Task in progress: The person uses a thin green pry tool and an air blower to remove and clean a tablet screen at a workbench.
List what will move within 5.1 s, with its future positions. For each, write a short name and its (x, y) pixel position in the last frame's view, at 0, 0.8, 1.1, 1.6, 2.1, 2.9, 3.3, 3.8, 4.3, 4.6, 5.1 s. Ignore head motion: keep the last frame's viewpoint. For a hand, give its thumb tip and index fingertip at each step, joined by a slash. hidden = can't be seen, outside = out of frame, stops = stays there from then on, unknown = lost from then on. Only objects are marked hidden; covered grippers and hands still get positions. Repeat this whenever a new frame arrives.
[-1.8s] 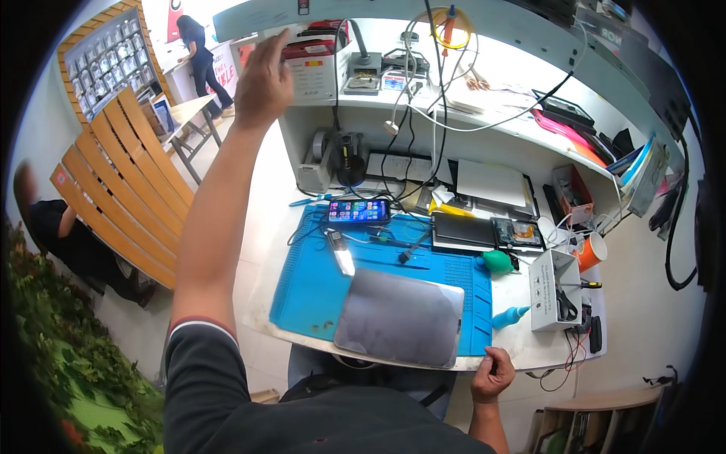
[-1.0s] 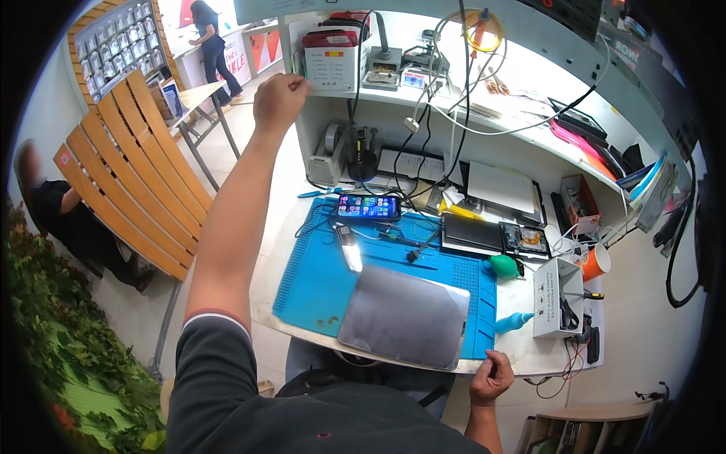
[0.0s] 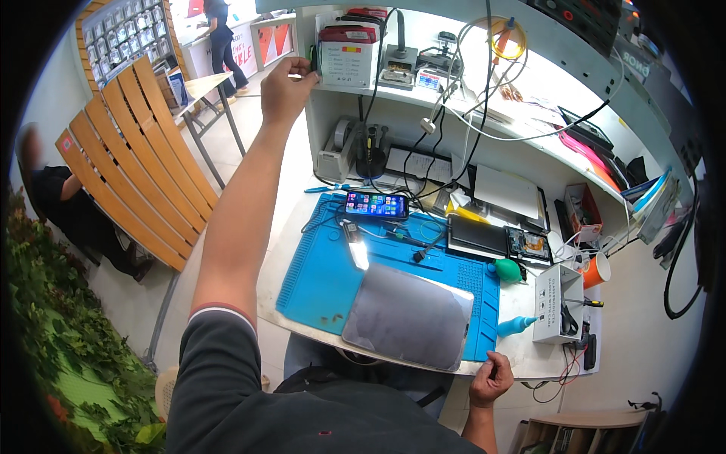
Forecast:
thin green plastic pry card: hidden hidden hidden hidden (320, 60) (310, 58) (303, 56) (300, 58) (302, 59) (268, 71) (295, 225)
left hand: (314, 75)/(306, 63) (310, 78)/(308, 66) (317, 78)/(311, 55) (313, 72)/(312, 48) (314, 57)/(316, 47) (305, 64)/(302, 53) (301, 63)/(293, 52) (298, 63)/(289, 48) (296, 63)/(290, 61) (247, 85)/(241, 83) (314, 258)/(311, 236)
right hand: (491, 361)/(488, 354) (491, 360)/(488, 355) (491, 361)/(489, 354) (490, 360)/(489, 354) (492, 358)/(489, 353) (492, 358)/(489, 353) (493, 359)/(491, 353) (421, 291)/(410, 272) (313, 112)/(312, 76) (317, 105)/(316, 74) (319, 243)/(326, 239)

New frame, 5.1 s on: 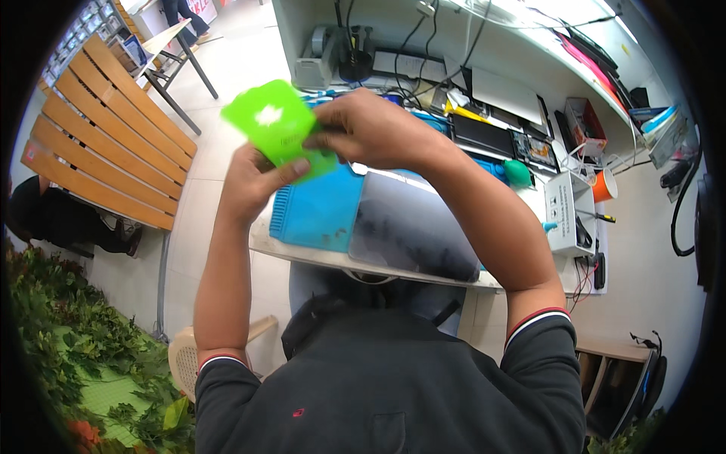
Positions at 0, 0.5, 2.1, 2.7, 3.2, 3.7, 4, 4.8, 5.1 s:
thin green plastic pry card: (279, 129) (317, 145) (338, 139) (338, 141) (334, 138) stops
left hand: (306, 163)/(299, 141) (341, 184)/(331, 188) (358, 172)/(348, 173) stops
right hand: (310, 144)/(317, 140) (366, 159)/(373, 161) (360, 169)/(373, 162) stops

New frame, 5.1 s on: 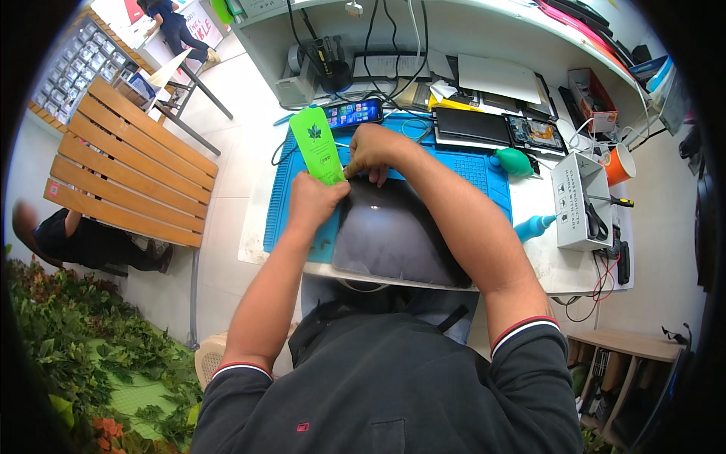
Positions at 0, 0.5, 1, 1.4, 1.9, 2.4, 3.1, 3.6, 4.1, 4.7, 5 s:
thin green plastic pry card: (318, 149) (317, 149) (320, 148) (321, 151) (323, 153) (324, 160) (322, 171) (322, 180) (322, 186) (323, 193) (323, 197)
left hand: (346, 182)/(337, 180) (342, 184)/(339, 185) (342, 186)/(338, 188) (343, 184)/(338, 189) (343, 190)/(340, 189) (340, 199)/(336, 194) (336, 213)/(330, 207) (335, 223)/(329, 219) (333, 230)/(329, 225) (334, 240)/(329, 229) (333, 245)/(328, 233)
right hand: (346, 178)/(360, 170) (348, 178)/(362, 171) (347, 176)/(360, 167) (349, 271)/(368, 182) stops

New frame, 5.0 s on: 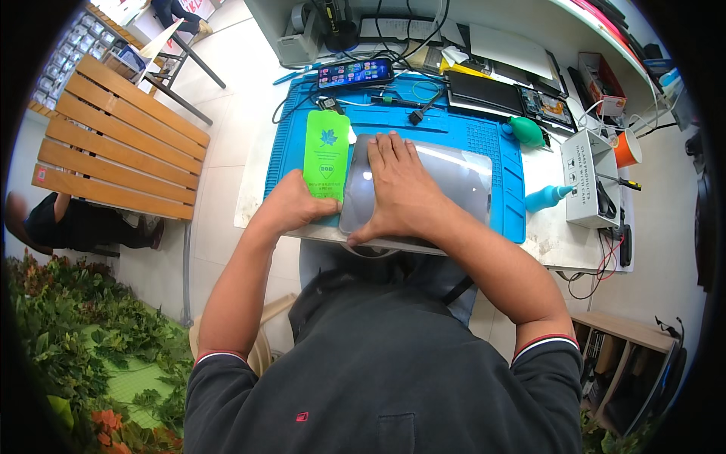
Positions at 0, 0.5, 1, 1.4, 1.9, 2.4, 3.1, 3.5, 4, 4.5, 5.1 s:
thin green plastic pry card: (327, 157) (326, 162) (326, 167) (325, 169) (325, 170) (326, 172) (329, 174) (320, 176) (303, 187) (296, 196) (293, 200)
left hand: (337, 208)/(331, 196) (336, 214)/(330, 201) (337, 218)/(330, 205) (336, 219)/(330, 209) (334, 222)/(327, 210) (335, 223)/(328, 212) (334, 225)/(328, 213) (333, 225)/(328, 217) (333, 226)/(333, 218) (337, 228)/(330, 230) (336, 228)/(330, 231)

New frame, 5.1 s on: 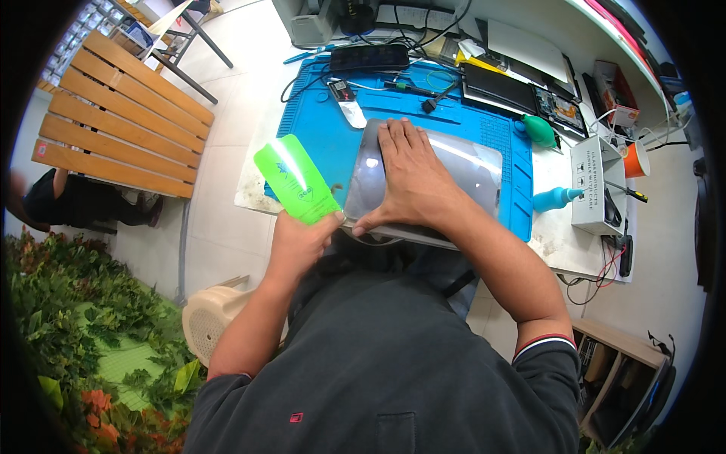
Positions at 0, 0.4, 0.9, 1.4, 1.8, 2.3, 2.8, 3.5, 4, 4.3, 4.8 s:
thin green plastic pry card: (298, 180) (300, 191) (302, 198) (307, 199) stops
flat metal opening tool: (347, 103) (347, 103) (347, 103) (347, 103) (344, 106) (342, 107) (346, 106) (346, 89) (335, 65) stops
left hand: (340, 213)/(333, 216) (331, 217)/(330, 218) (290, 218)/(288, 235) (339, 97)/(312, 100) (358, 102)/(323, 87) (345, 99)/(318, 86) (354, 108)/(323, 85) (348, 112)/(323, 59) (333, 287)/(327, 284) (378, 255)/(384, 243) (370, 247)/(379, 240)
right hand: (360, 225)/(390, 127) (493, 168)/(511, 139) (502, 193)/(505, 174) (504, 213)/(506, 198) (511, 218)/(514, 205) (511, 220)/(513, 208) (499, 218)/(504, 203) (488, 220)/(503, 195) (500, 208)/(509, 188) (468, 155)/(473, 129) (451, 141)/(462, 141)

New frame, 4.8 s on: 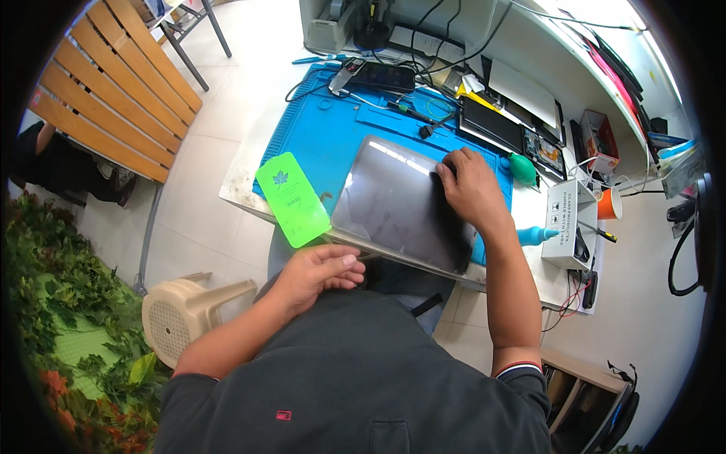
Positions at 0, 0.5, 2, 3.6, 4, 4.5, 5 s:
thin green plastic pry card: (293, 200) (293, 200) (293, 200) (293, 200) (293, 200) (293, 200) (298, 148)
light blue squeeze bottle: (533, 236) (533, 236) (533, 236) (283, 223) (282, 223) (403, 239) (536, 242)
left hand: (350, 258)/(357, 253) (360, 251)/(367, 257) (286, 233)/(282, 250) (285, 233)/(278, 216) (285, 233)/(276, 215) (408, 260)/(409, 207) (288, 161)/(258, 153)
right hand: (440, 168)/(449, 169) (441, 169)/(453, 175) (499, 253)/(516, 258) (449, 224)/(470, 203) (451, 225)/(472, 204) (402, 260)/(426, 221) (535, 234)/(543, 237)

